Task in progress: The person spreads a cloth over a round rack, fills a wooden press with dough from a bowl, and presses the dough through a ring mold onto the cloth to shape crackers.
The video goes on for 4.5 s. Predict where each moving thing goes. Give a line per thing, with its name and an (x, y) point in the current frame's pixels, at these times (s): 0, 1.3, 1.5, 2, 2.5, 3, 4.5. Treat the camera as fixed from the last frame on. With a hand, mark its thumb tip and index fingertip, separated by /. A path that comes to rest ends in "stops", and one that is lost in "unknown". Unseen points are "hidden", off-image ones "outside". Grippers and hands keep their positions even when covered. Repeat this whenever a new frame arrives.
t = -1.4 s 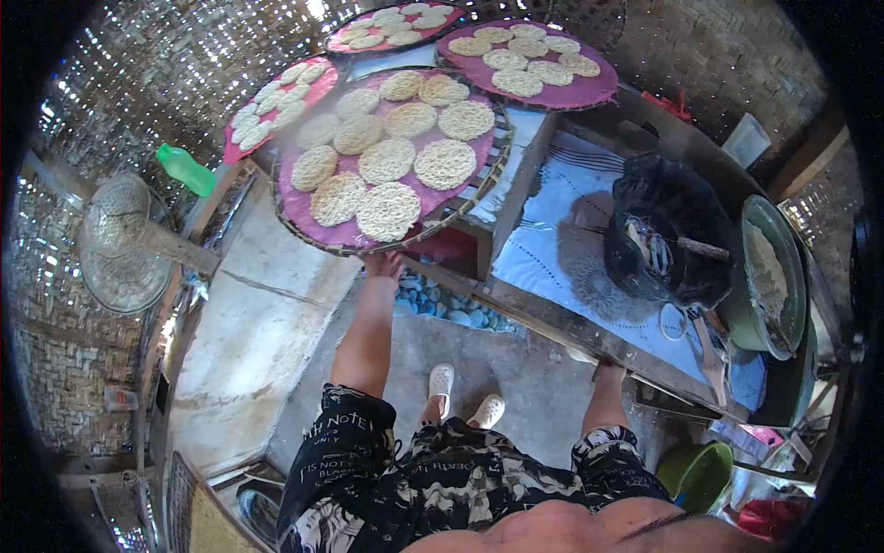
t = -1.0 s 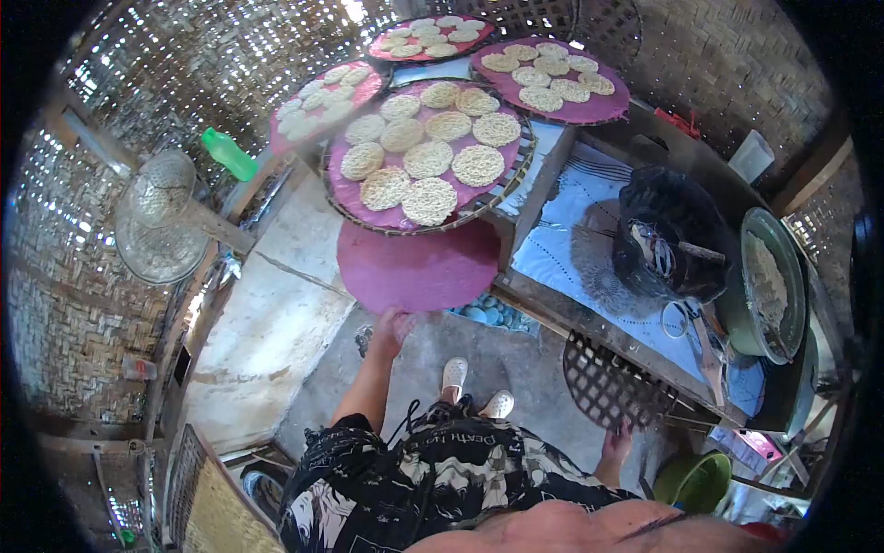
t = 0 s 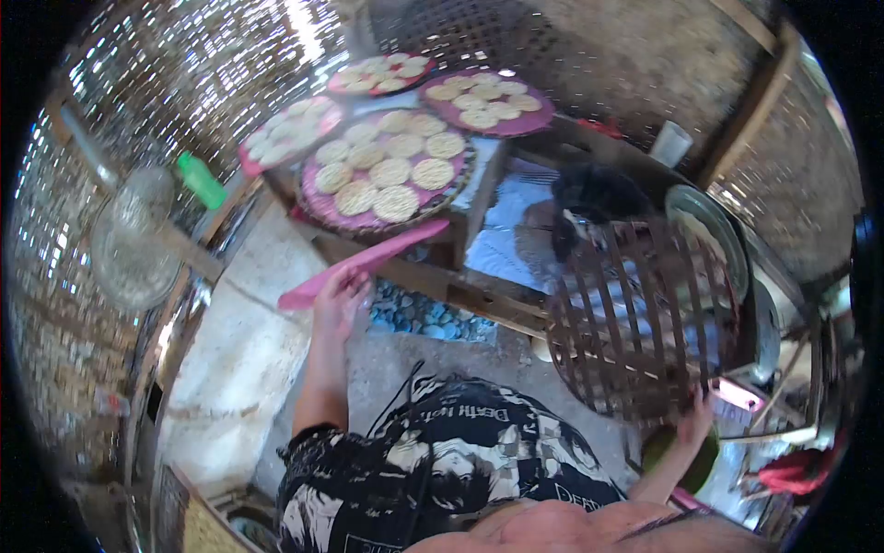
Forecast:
round pink cloth: (365, 261) (645, 205) (634, 217) (613, 201) (643, 205) (630, 203) (631, 194)
round bamboo lattice rack: (642, 321) (606, 221) stops
left hand: (341, 268)/(352, 264) (601, 212)/(604, 198) (579, 248)/(583, 236) (556, 235)/(544, 257) (598, 231)/(587, 219) (624, 277)/(639, 258) (618, 308)/(613, 300)
right hand: (700, 389)/(700, 378) (735, 213)/(705, 202) (689, 245)/(684, 235) (660, 256)/(661, 243) (691, 284)/(690, 273) (629, 201)/(622, 180) (667, 339)/(680, 315)

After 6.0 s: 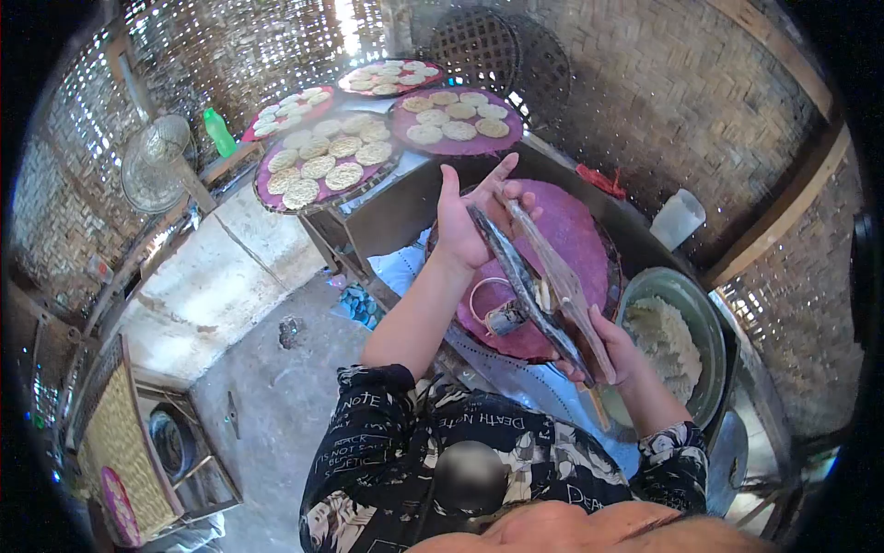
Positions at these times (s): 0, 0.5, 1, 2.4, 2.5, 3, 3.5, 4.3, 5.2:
dark press base with metal barrel: (525, 293) (520, 289) (498, 276) (679, 348) (699, 350) (707, 279) (660, 223) (630, 243) (657, 344)
wooden press plunger: (559, 283) (532, 269) (505, 256) (755, 347) (766, 366) (757, 325) (701, 294) (660, 316) (636, 368)
wooden spatula: hidden hidden hidden hidden hidden hidden (674, 365) (659, 371) (757, 354)
left hand: (445, 164)/(515, 154) (425, 196)/(470, 182) (400, 181)/(440, 173) (671, 329)/(676, 321) (678, 344)/(683, 336) (725, 311)/(733, 286) (696, 257)/(692, 242) (666, 281)/(656, 259) (676, 346)/(688, 324)
right hand: (596, 302)/(551, 327) (571, 276)/(563, 319) (536, 271)/(537, 300) (731, 337)/(756, 308) (745, 354)/(769, 332) (753, 360)/(755, 356) (696, 392)/(694, 385) (672, 386)/(669, 380) (771, 371)/(774, 349)

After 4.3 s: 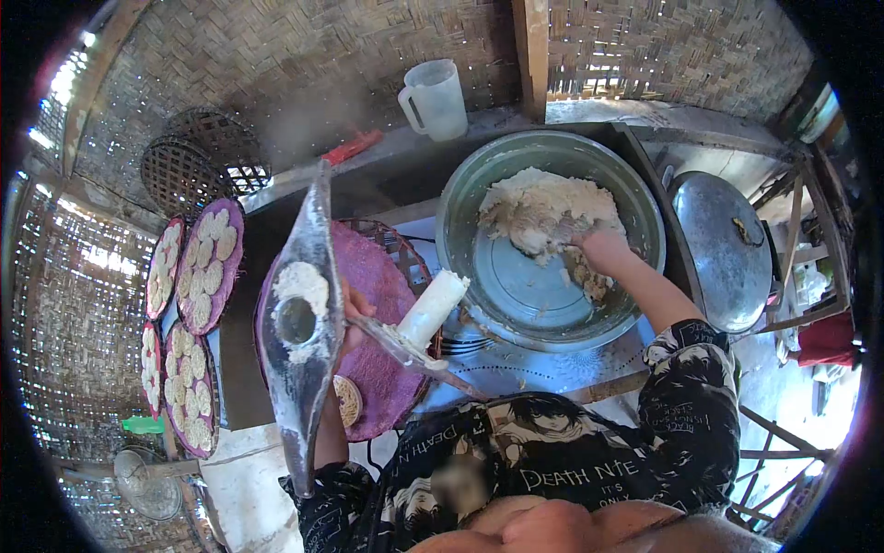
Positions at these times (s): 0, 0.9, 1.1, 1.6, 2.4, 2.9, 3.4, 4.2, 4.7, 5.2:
dark press base with metal barrel: (300, 322) (474, 319) (474, 291) (462, 274) (468, 260) (422, 260) (475, 268) (440, 260) (442, 257) (450, 253)
wooden press plunger: (414, 337) (467, 370) (494, 343) (488, 325) (491, 329) (474, 327) (492, 335) (480, 332) (476, 326) (482, 323)
wooden spatula: (566, 242) (624, 236) (606, 241) (587, 239) (582, 232) (590, 227) (560, 244) (589, 203) (558, 227) (565, 224)
left hand: (357, 326)/(341, 295) (501, 298)/(497, 250) (497, 264)/(501, 238) (481, 248)/(486, 228) (486, 262)/(481, 233) (457, 249)/(462, 214) (489, 271)/(491, 239) (476, 286)/(477, 237) (473, 266)/(473, 226) (479, 264)/(481, 230)
right hand: (588, 251)/(581, 246) (673, 241)/(646, 207) (573, 280)/(552, 269) (662, 250)/(668, 233) (646, 240)/(653, 219) (665, 226)/(672, 201) (556, 265)/(568, 243) (649, 209)/(651, 179) (602, 230)/(615, 205) (607, 227)/(618, 204)

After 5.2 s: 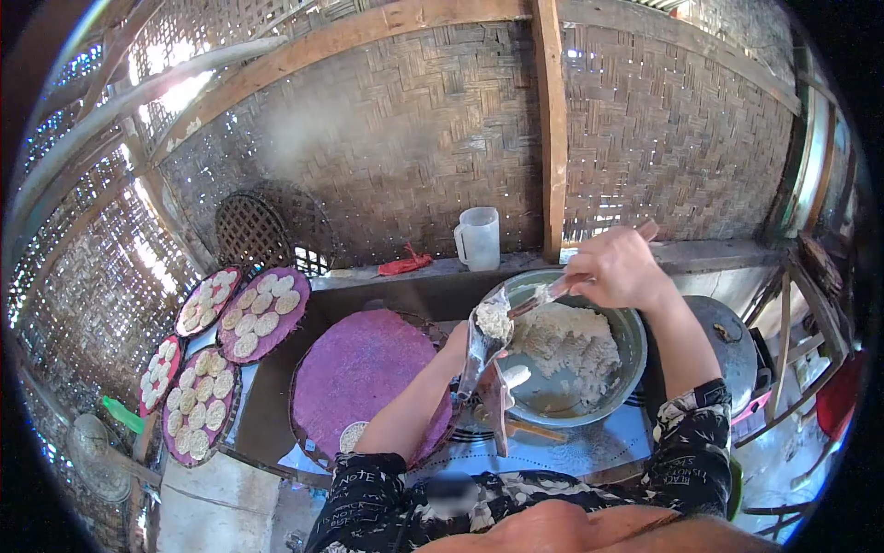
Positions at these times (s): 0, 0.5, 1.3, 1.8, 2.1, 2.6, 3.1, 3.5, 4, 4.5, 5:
dark press base with metal barrel: (483, 336) (470, 324) (491, 307) (496, 315) (493, 314) (438, 290) (416, 291) (456, 303) (546, 341) (359, 306) (271, 368)
wooden press plunger: (500, 390) (494, 379) (516, 362) (518, 367) (520, 369) (473, 357) (462, 339) (509, 303) (507, 292) (447, 299) (383, 419)
wooden spatula: (558, 289) (578, 275) (555, 329) (560, 338) (570, 315) (559, 338) (546, 361) (557, 349) (563, 350) (589, 362) (609, 377)
left hand: (504, 343)/(506, 324) (489, 325)/(496, 309) (489, 303)/(495, 297) (492, 299)/(507, 296) (514, 316)/(515, 296) (436, 309)/(449, 307) (417, 296)/(428, 296) (470, 282)/(469, 270) (520, 335)/(521, 331) (415, 299)/(399, 275) (306, 419)/(311, 381)
right hand: (580, 289)/(585, 276) (613, 279)/(614, 266) (571, 340)/(579, 327) (580, 348)/(587, 339) (587, 334)/(596, 329) (574, 356)/(575, 349) (563, 378)/(566, 368) (575, 370)/(577, 370) (573, 369)/(575, 368) (607, 362)/(610, 363) (448, 389)/(377, 428)

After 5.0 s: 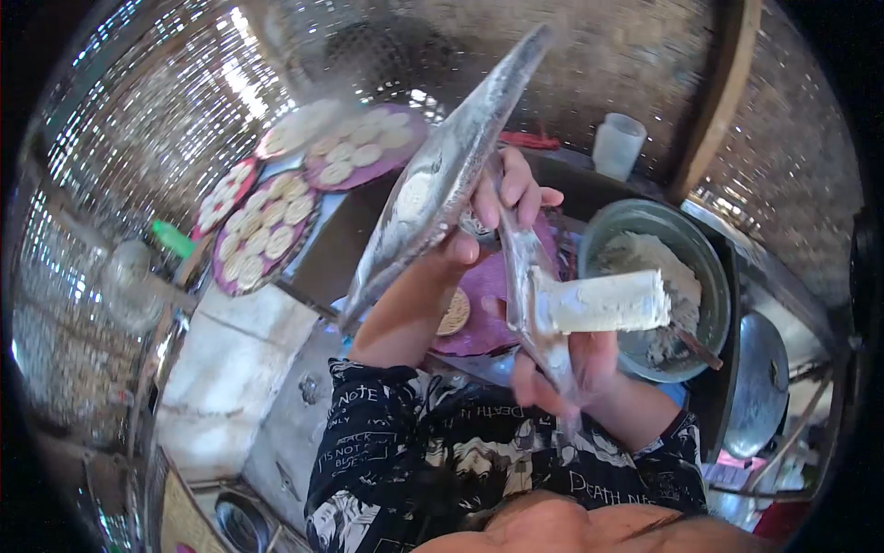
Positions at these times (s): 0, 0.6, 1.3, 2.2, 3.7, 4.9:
dark press base with metal barrel: (431, 187) (391, 283) (411, 273) (424, 283) (351, 261) (328, 284)
wooden press plunger: (552, 301) (449, 267) (406, 259) (444, 252) (374, 246) (294, 274)
white ring mold: (446, 310) (446, 310) (446, 310) (446, 310) (446, 310) (465, 294)
left hand: (456, 272)/(489, 221) (411, 308)/(410, 270) (425, 298)/(421, 269) (355, 192)/(377, 195) (366, 248)/(376, 224) (340, 263)/(327, 265)
right hand: (618, 290)/(521, 308) (446, 312)/(454, 216) (413, 329)/(428, 240) (493, 292)/(491, 320) (437, 276)/(446, 259) (488, 275)/(499, 276)

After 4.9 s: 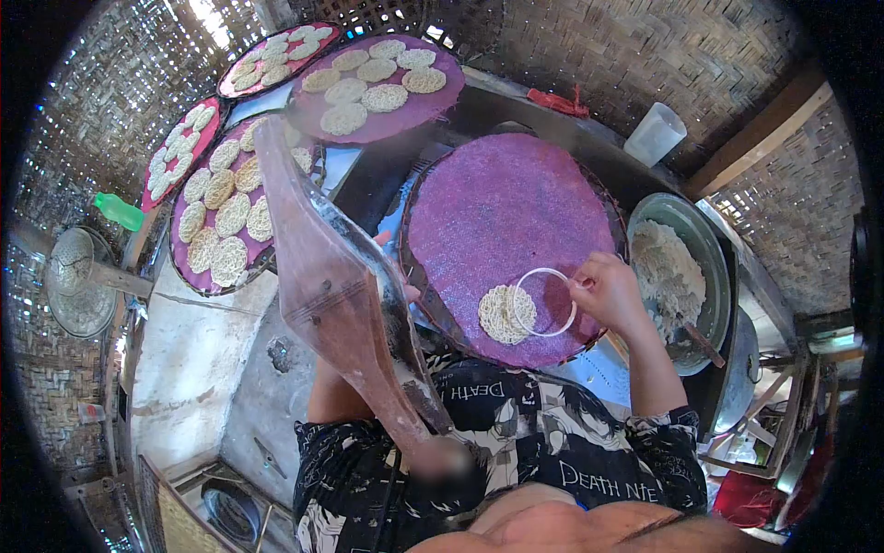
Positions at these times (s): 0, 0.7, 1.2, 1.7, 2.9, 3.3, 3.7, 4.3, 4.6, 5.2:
dark press base with metal barrel: (394, 311) (401, 311) (416, 309) (464, 247) (490, 244) (473, 249) (482, 258) (366, 277) (350, 284) (359, 285)
wooden press plunger: (334, 297) (346, 298) (367, 288) (521, 222) (507, 214) (492, 231) (507, 238) (327, 260) (312, 277) (323, 271)
white ring mold: (544, 303) (466, 263) (472, 265) (465, 269) (465, 269) (465, 269) (465, 269) (471, 265) (470, 265) (469, 240)
left hand: (410, 279)/(387, 281) (408, 287)/(386, 283) (406, 285)/(393, 261) (385, 170)/(448, 116) (380, 131)/(410, 159) (362, 140)/(398, 168) (369, 141)/(421, 153) (362, 251)/(344, 226) (362, 267)/(340, 237) (371, 262)/(350, 233)
right hand: (573, 285)/(583, 285) (496, 245)/(504, 245) (500, 254)/(510, 250) (577, 253)/(519, 279) (555, 244)/(557, 273) (536, 259)/(540, 287) (564, 269)/(558, 277) (502, 245)/(510, 246) (497, 249)/(507, 247) (501, 225)/(508, 224)

